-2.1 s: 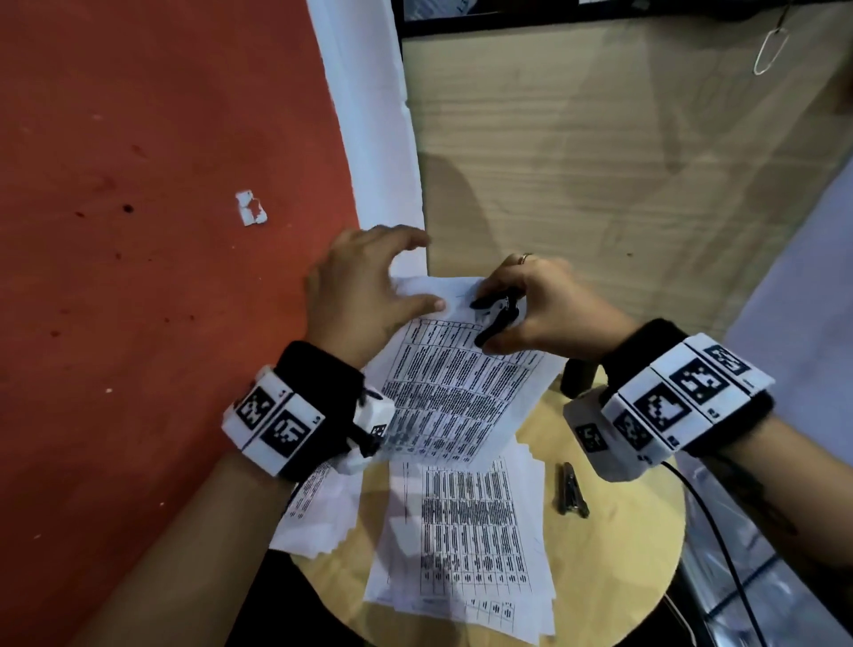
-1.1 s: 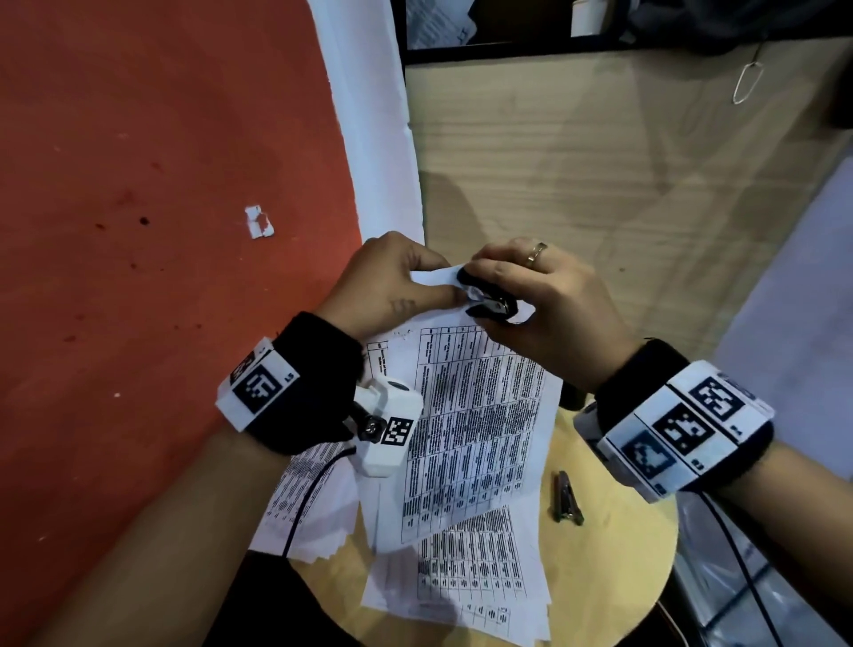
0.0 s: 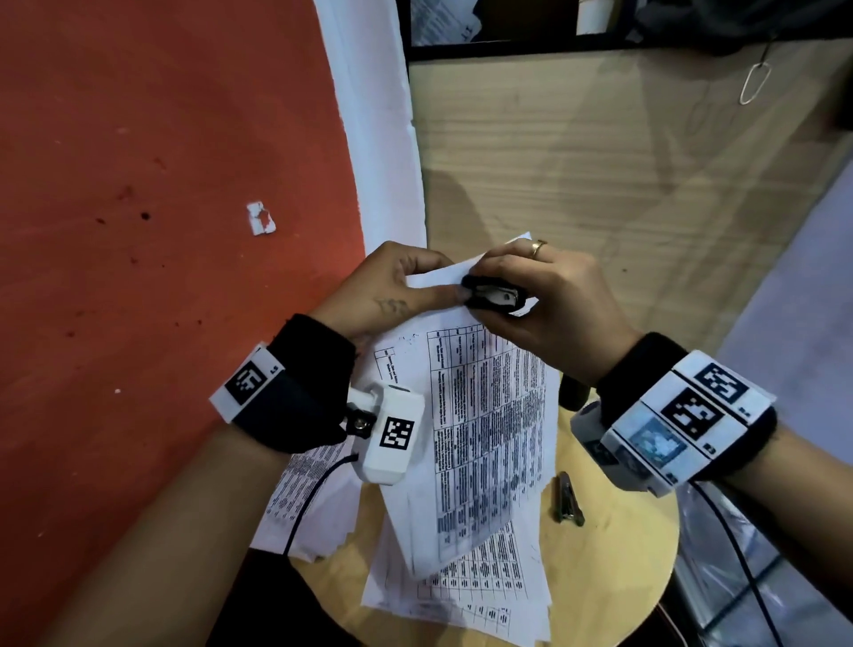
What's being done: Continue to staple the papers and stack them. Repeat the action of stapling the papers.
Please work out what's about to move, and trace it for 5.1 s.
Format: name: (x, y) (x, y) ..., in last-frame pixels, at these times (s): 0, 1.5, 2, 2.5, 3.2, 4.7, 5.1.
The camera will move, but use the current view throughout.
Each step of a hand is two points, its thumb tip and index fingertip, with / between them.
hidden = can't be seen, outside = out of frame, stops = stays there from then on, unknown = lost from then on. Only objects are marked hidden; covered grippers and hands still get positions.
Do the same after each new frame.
black staple remover: (494, 293) (527, 354) (551, 333) (512, 334) (463, 487) (496, 517) (523, 430)
set of printed sheets: (469, 407) (440, 381) (464, 367) (423, 362) (330, 447) (301, 461) (301, 461)
set of printed sheets: (480, 574) (480, 574) (480, 574) (480, 574) (480, 574) (464, 485) (476, 432)
left hand: (478, 297)/(476, 294) (437, 316)/(436, 309) (364, 306)/(358, 292) (371, 354)/(358, 330) (288, 417)/(283, 429) (430, 499)/(416, 498) (436, 455)/(432, 451)
right hand: (476, 299)/(472, 275) (515, 370)/(510, 341) (576, 360)/(537, 319) (514, 351)/(507, 326) (459, 488)/(463, 484) (485, 517)/(492, 527) (509, 446)/(517, 422)

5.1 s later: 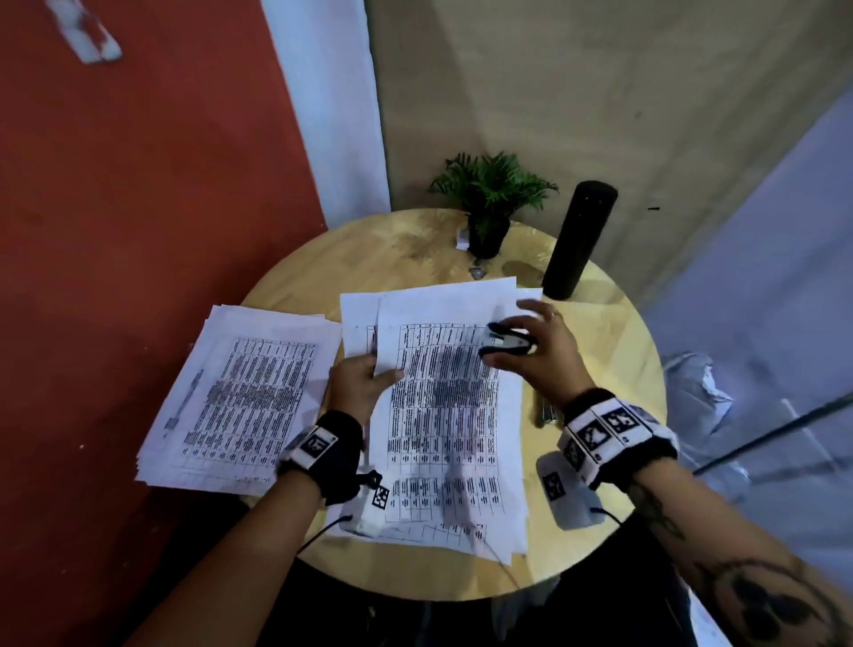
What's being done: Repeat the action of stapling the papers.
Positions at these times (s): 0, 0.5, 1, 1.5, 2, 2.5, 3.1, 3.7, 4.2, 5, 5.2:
black staple remover: (507, 341) (499, 300) (522, 275) (554, 252) (551, 245) (471, 217) (455, 221) (454, 227) (482, 172) (491, 225) (487, 221)
set of printed sheets: (444, 383) (446, 346) (439, 335) (442, 315) (448, 320) (462, 356) (461, 371) (453, 381) (469, 334) (405, 316) (403, 323)
left hand: (399, 374)/(394, 369) (398, 347)/(395, 336) (388, 256)/(325, 203) (410, 200)/(386, 202) (391, 211)/(378, 192) (408, 198)/(390, 181) (446, 199)/(419, 166) (408, 198)/(419, 166) (382, 165)/(398, 135) (397, 199)/(352, 207) (381, 205)/(339, 194)
right hand: (489, 364)/(499, 332) (476, 336)/(464, 288) (490, 325)/(468, 253) (502, 314)/(488, 229) (495, 303)/(488, 222) (454, 253)/(421, 153) (454, 245)/(408, 170) (443, 237)/(414, 187) (422, 200)/(426, 124) (466, 272)/(460, 199) (465, 275)/(446, 197)

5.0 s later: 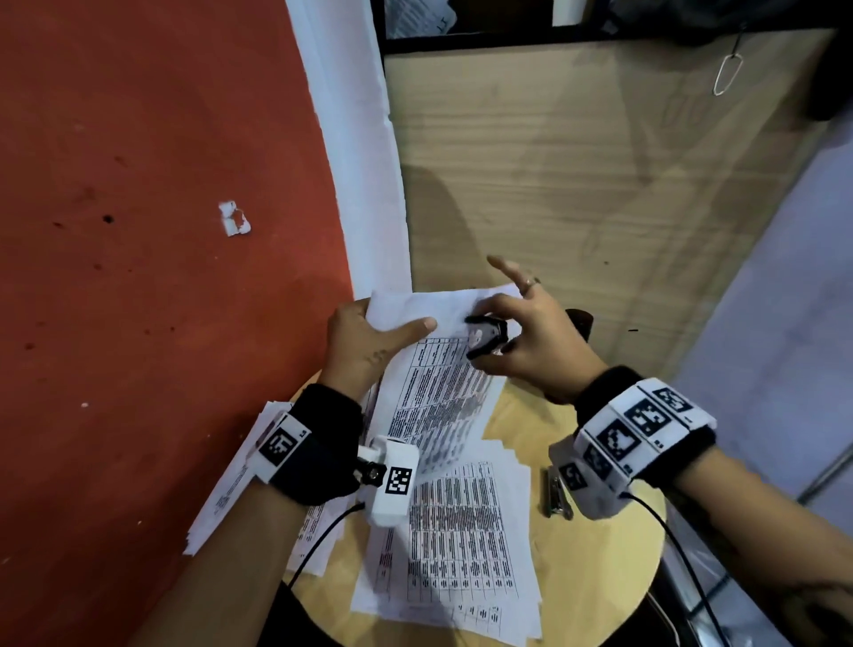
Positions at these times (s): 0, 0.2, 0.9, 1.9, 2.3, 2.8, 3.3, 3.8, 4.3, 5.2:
black staple remover: (489, 335) (487, 332) (494, 316) (485, 320) (492, 316) (499, 305) (507, 327) (499, 313) (479, 331) (516, 352)
set of printed sheets: (437, 390) (436, 394) (468, 393) (465, 435) (468, 430) (471, 413) (459, 409) (459, 389) (477, 436) (447, 373)
left hand: (437, 320)/(414, 323) (427, 323)/(408, 317) (468, 309)/(448, 322) (471, 324)/(477, 312) (470, 313)/(478, 311) (458, 310)/(463, 308) (464, 303)/(462, 307) (475, 293)/(462, 298) (453, 303)/(454, 326) (450, 295)/(437, 294)
right hand: (475, 362)/(471, 320) (475, 363)/(463, 319) (475, 343)/(468, 297) (481, 328)/(467, 302) (477, 319)/(470, 297) (469, 323)/(479, 278) (480, 287)/(490, 309) (468, 302)/(477, 309) (463, 319)/(455, 311) (513, 359)/(512, 359)

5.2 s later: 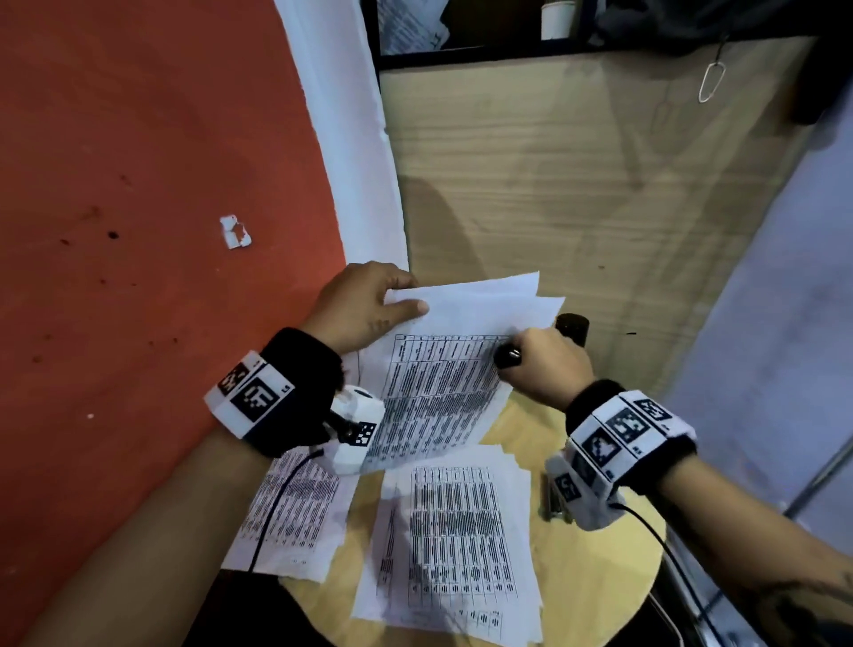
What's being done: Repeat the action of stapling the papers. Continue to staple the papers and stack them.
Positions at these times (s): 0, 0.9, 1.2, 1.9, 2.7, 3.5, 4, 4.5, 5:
black staple remover: (508, 356) (481, 341) (435, 394) (472, 537) (469, 531) (469, 530) (512, 456) (498, 372) (501, 348)
set of printed sheets: (437, 376) (363, 393) (342, 435) (300, 491) (259, 490) stops
set of printed sheets: (460, 536) (460, 536) (460, 536) (460, 536) (460, 536) (448, 530) (462, 467) (473, 407) (471, 395)
left hand: (439, 301)/(428, 301) (287, 305)/(278, 283) (301, 431)/(297, 409) (285, 463)/(247, 450) (401, 468)/(385, 470) (415, 489)/(396, 486) (420, 443)/(416, 428) (421, 399)/(422, 380) (440, 335)/(434, 311)
right hand: (505, 363)/(505, 362) (446, 341)/(472, 338) (409, 397)/(423, 396) (462, 534)/(473, 509) (468, 544)/(474, 519) (468, 544)/(473, 520) (490, 462)/(499, 458) (485, 399)/(471, 354) (475, 380)/(466, 328)

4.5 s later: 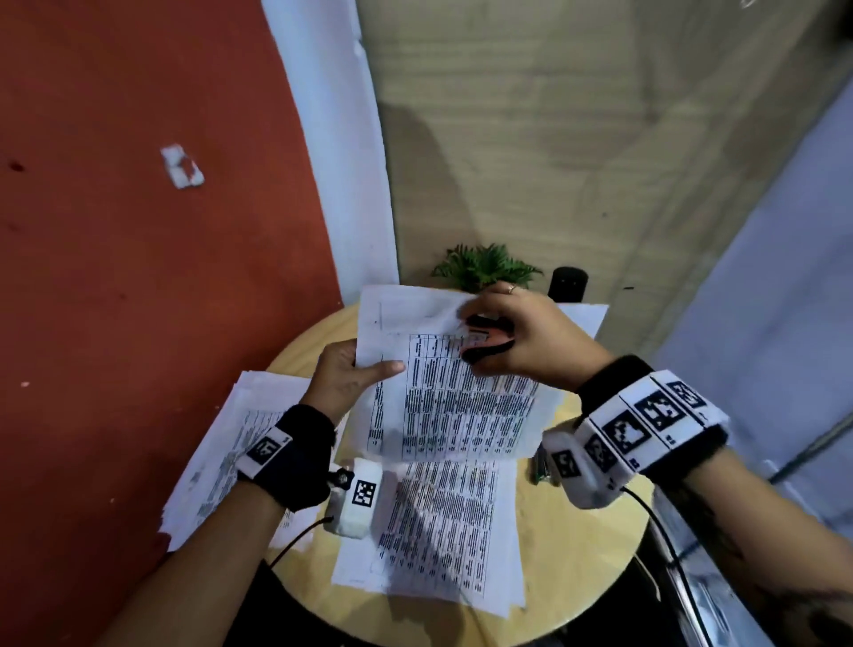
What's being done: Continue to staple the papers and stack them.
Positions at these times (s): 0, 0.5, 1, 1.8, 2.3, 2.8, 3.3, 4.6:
black staple remover: (489, 337) (495, 313) (455, 287) (450, 291) (442, 288) (456, 279) (469, 276) (469, 301)
set of printed sheets: (460, 378) (459, 366) (463, 397) (450, 416) (441, 423) (422, 422) (449, 428) (409, 354)
left hand: (401, 365)/(402, 344) (420, 296)/(413, 265) (425, 268)/(418, 230) (429, 269)/(425, 230) (420, 269)/(426, 229) (418, 272)/(420, 234) (422, 269)/(413, 252) (365, 266)/(315, 189)
right hand: (474, 368)/(458, 316) (463, 352)/(453, 287) (451, 319)/(425, 256) (455, 312)/(425, 265) (445, 310)/(419, 267) (430, 293)/(412, 253) (425, 304)/(424, 247) (453, 341)/(439, 284)

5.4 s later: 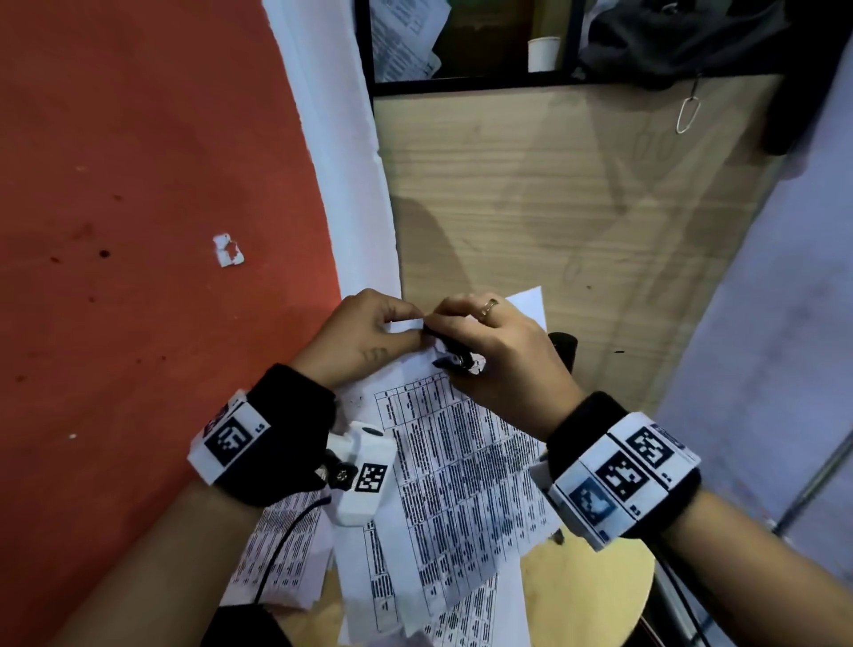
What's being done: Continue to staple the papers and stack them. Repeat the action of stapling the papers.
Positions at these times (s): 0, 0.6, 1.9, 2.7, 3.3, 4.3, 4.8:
black staple remover: (454, 350) (453, 356) (495, 376) (459, 397) (422, 412) (466, 576) (465, 577)
set of printed sheets: (450, 467) (437, 460) (411, 413) (385, 421) (367, 438) (282, 505) (282, 505)
left hand: (441, 334)/(437, 334) (441, 362)/(441, 346) (406, 319)/(401, 325) (356, 337)/(355, 327) (326, 438)/(319, 422) (350, 482)/(342, 469) (425, 503)/(401, 514)
right hand: (452, 359)/(430, 318) (453, 357)/(432, 337) (471, 387)/(478, 365) (454, 427)/(438, 390) (413, 423)/(413, 407) (461, 579)/(468, 562) (463, 585)/(468, 562)

